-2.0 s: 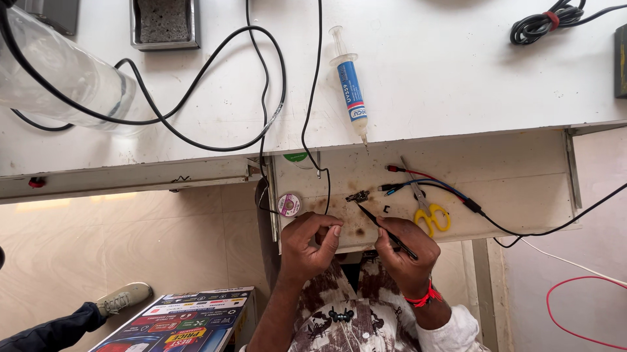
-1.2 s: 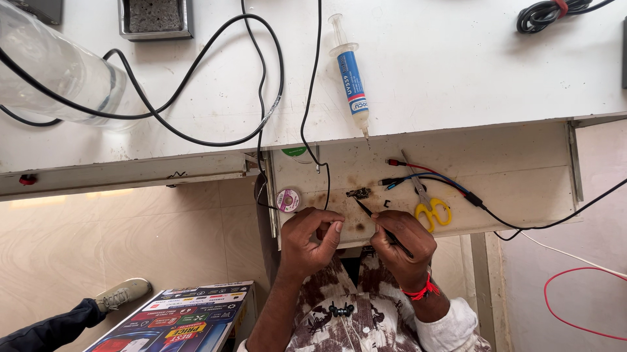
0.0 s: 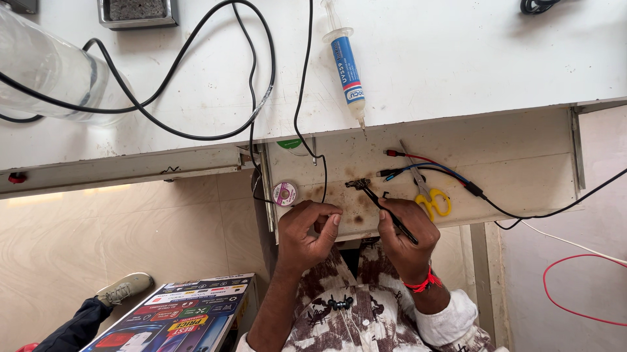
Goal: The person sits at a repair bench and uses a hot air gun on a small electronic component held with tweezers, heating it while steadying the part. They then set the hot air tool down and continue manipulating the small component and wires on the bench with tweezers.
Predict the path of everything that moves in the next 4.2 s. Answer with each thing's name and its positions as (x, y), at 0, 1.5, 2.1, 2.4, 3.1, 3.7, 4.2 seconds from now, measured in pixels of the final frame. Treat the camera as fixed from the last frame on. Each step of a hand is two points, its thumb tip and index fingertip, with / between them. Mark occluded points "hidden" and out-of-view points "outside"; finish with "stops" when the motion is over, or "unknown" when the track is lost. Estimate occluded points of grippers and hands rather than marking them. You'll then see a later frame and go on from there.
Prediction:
black tweezers: (390, 215) (377, 230) (379, 236) (378, 237) (377, 237) (378, 240) (387, 237)
small black circuit board: (358, 184) (341, 212) stops
left hand: (337, 215)/(337, 212) (329, 212)/(328, 209) (328, 208)/(327, 207) (330, 209)/(328, 206) (315, 222)/(331, 206) (309, 222)/(333, 203) (308, 220)/(329, 194)
right hand: (385, 211)/(385, 202) (382, 234)/(379, 227) (382, 234)/(380, 231) (382, 238)/(378, 234) (379, 240)/(378, 237) (378, 239)/(378, 240) (384, 237)/(385, 228)

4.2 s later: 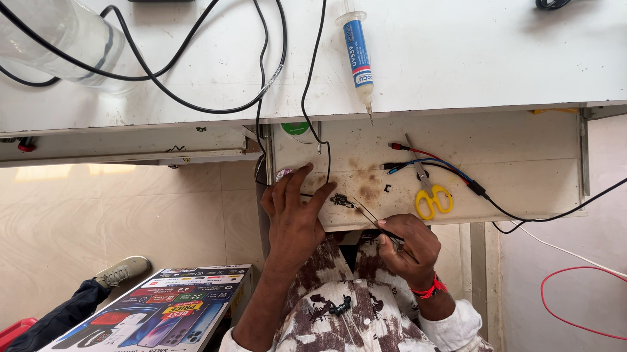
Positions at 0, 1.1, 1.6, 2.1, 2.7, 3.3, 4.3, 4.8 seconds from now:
black tweezers: (386, 232) (387, 228) (388, 228) (387, 224) (385, 222) (385, 223) (383, 216) (382, 217)
left hand: (308, 211)/(331, 186) (331, 207)/(328, 196) stops
right hand: (383, 232)/(385, 223) (385, 228)/(386, 218) (385, 229)/(386, 219) (388, 227)/(388, 218) (386, 224)/(388, 216) (385, 224)/(386, 216) (382, 219)/(383, 206) (382, 220)/(383, 208)

